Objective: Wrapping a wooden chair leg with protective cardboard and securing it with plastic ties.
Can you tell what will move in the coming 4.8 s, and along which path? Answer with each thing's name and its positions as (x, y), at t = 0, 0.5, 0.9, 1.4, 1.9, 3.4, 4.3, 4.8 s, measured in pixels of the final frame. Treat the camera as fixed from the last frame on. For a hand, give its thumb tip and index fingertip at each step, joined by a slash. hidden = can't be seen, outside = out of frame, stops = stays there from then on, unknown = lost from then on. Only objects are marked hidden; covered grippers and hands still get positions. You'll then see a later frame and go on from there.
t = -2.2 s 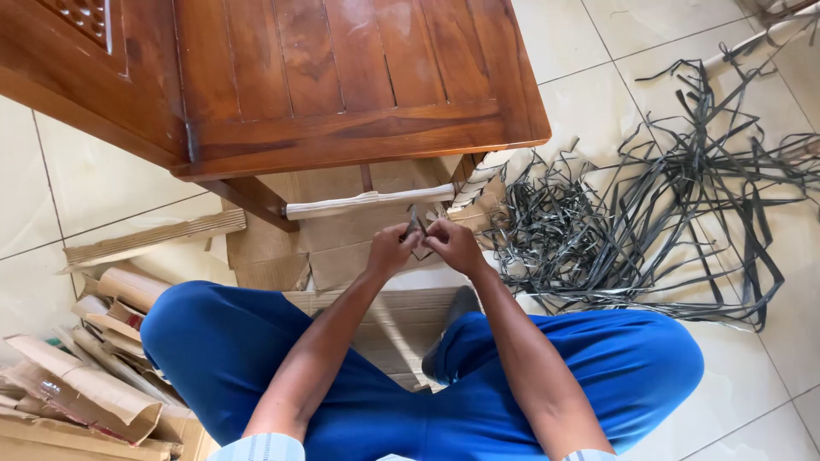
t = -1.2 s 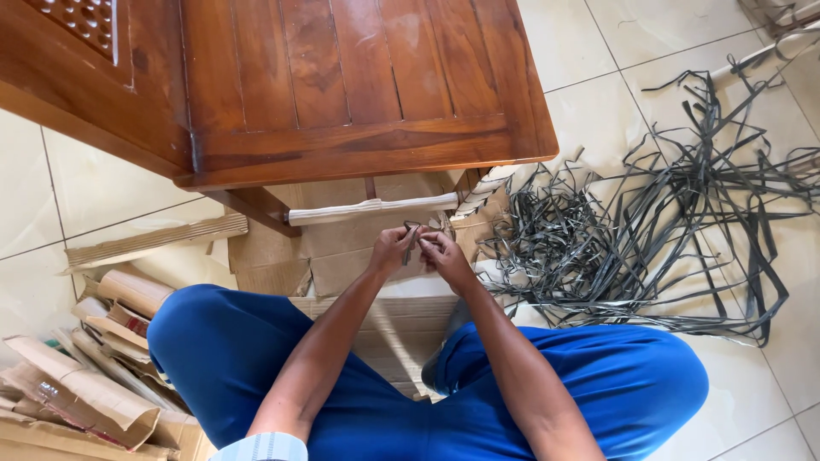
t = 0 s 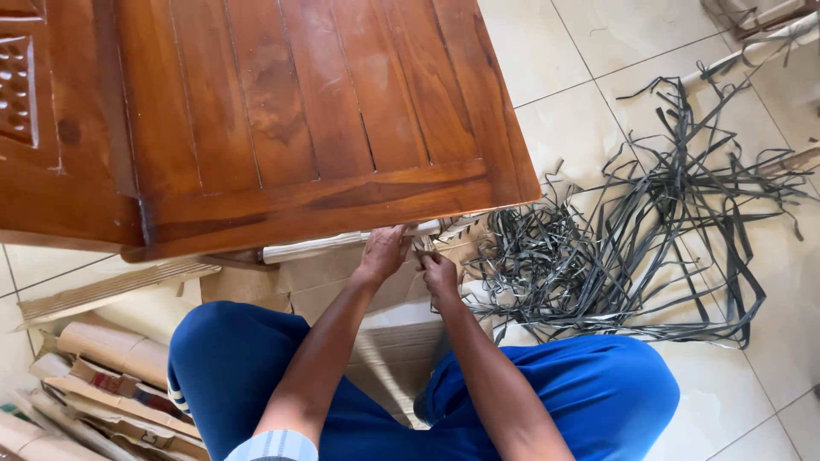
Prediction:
dark plastic tie: (418, 251) (409, 283) (428, 243) (425, 231) (416, 237) (425, 239) stops
left hand: (410, 241)/(411, 228) (419, 232)/(418, 235) (417, 221)/(415, 231) (420, 231)/(418, 225) (422, 242)/(416, 239) (405, 230)/(422, 222) (430, 238)/(430, 231) (425, 245)/(429, 238)
right hand: (423, 257)/(419, 255) (422, 241)/(430, 241) (433, 248)/(428, 248) (433, 225)/(425, 233) (432, 229)/(417, 241) (421, 249)/(424, 249) (431, 247)/(430, 243) (432, 241)/(429, 238)

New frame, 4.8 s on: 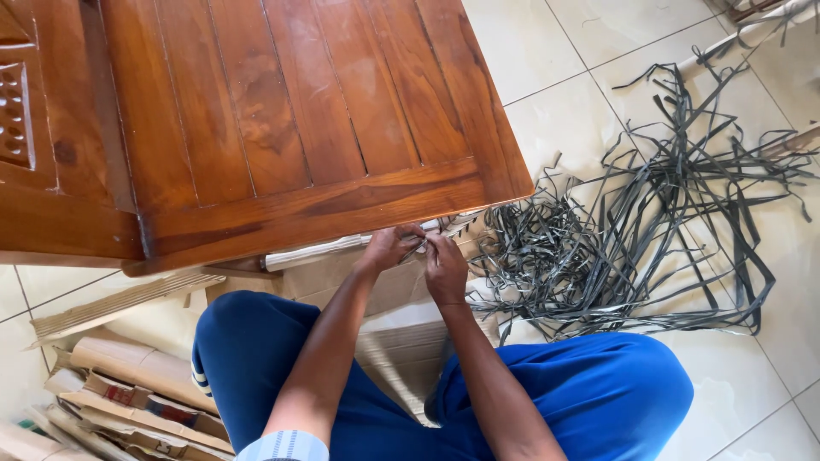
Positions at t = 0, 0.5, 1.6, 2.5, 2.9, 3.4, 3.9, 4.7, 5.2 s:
left hand: (421, 245)/(425, 237) (423, 240)/(424, 232) (403, 227)/(403, 224) (404, 221)/(412, 217) (418, 232)/(415, 224) (416, 235)/(411, 224) (417, 230)/(414, 227) (406, 229)/(415, 224) (424, 233)/(414, 226)

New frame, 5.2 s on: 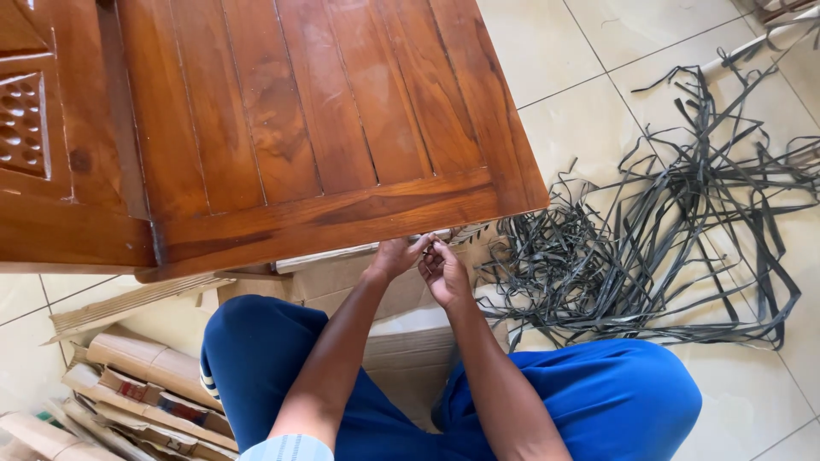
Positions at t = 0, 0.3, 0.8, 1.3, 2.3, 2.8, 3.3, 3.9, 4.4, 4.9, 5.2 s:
dark plastic tie: hidden hidden hidden hidden hidden hidden hidden (424, 297) (407, 286) (389, 265) (382, 264)
left hand: (430, 240)/(420, 232) (428, 244)/(416, 231) (425, 231)/(419, 229) (416, 230)/(421, 226) (424, 225)/(414, 224) (429, 242)/(422, 207) (443, 279)/(443, 273) (410, 273)/(411, 269) (378, 256)/(377, 240) (382, 253)/(385, 247) (379, 247)/(372, 241)
right hand: (436, 243)/(436, 238) (430, 244)/(431, 237) (429, 254)/(431, 252) (434, 262)/(433, 260) (434, 265)/(433, 264) (485, 275)/(490, 266) (472, 274)/(469, 261) (420, 292)/(424, 287) (415, 273)/(418, 272) (401, 253)/(399, 251) (391, 251)/(394, 250)

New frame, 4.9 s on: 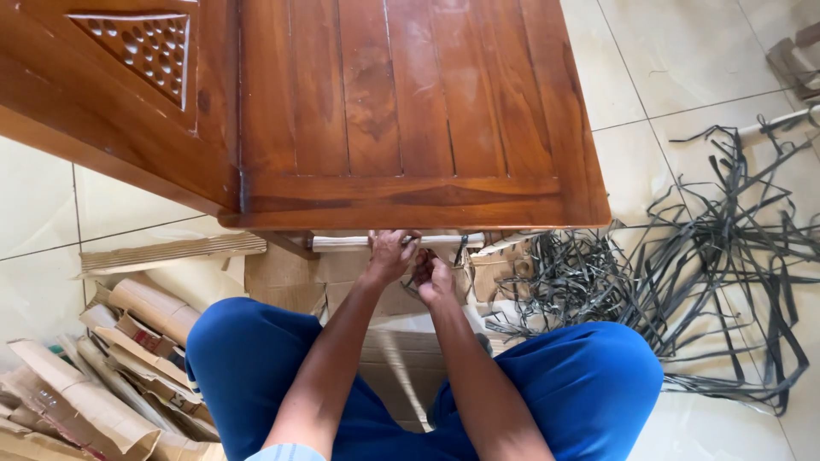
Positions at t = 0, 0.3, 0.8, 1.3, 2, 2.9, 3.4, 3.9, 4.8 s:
dark plastic tie: (418, 260) (413, 257) (410, 263) (409, 257) (414, 243) (414, 248) (411, 250) stops
left hand: (416, 246)/(421, 241) (415, 240)/(408, 234) (415, 236)/(404, 237) (412, 240)/(409, 238) (412, 242)/(412, 240) (411, 239)/(410, 239) (406, 240)/(407, 233) (407, 238)/(406, 230) (414, 242)/(416, 232)
right hand: (429, 251)/(427, 249) (423, 247)/(425, 246) (419, 250)/(423, 246) (413, 255)/(419, 248) (421, 234)/(415, 247) (431, 247)/(420, 259) (410, 259)/(412, 251) (406, 254)/(411, 246) (413, 258)/(414, 256)

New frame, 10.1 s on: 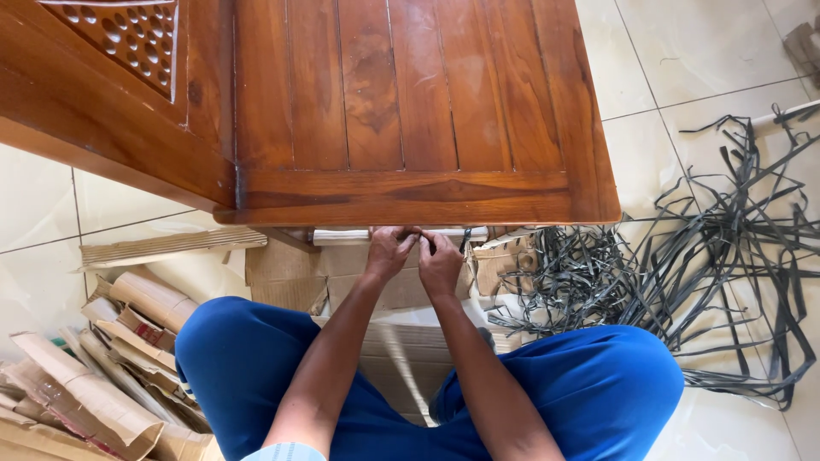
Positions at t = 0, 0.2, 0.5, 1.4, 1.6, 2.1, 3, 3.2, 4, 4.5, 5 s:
left hand: (416, 240)/(419, 234) (416, 239)/(419, 235) (415, 238)/(418, 234) (414, 238)/(416, 234) (412, 236)/(416, 232) (412, 233)/(412, 233) (420, 237)/(415, 227) (421, 239)/(417, 224) (406, 276)/(407, 272) (405, 282)/(404, 279) (403, 297)/(404, 289)
right hand: (422, 239)/(420, 233) (421, 242)/(420, 237) (419, 242)/(419, 238) (421, 240)/(421, 235) (419, 242)/(421, 236) (421, 252)/(421, 253) (461, 274)/(463, 268) (482, 275)/(494, 268) (492, 287)/(502, 273) (402, 305)/(399, 300) (421, 283)/(418, 281)

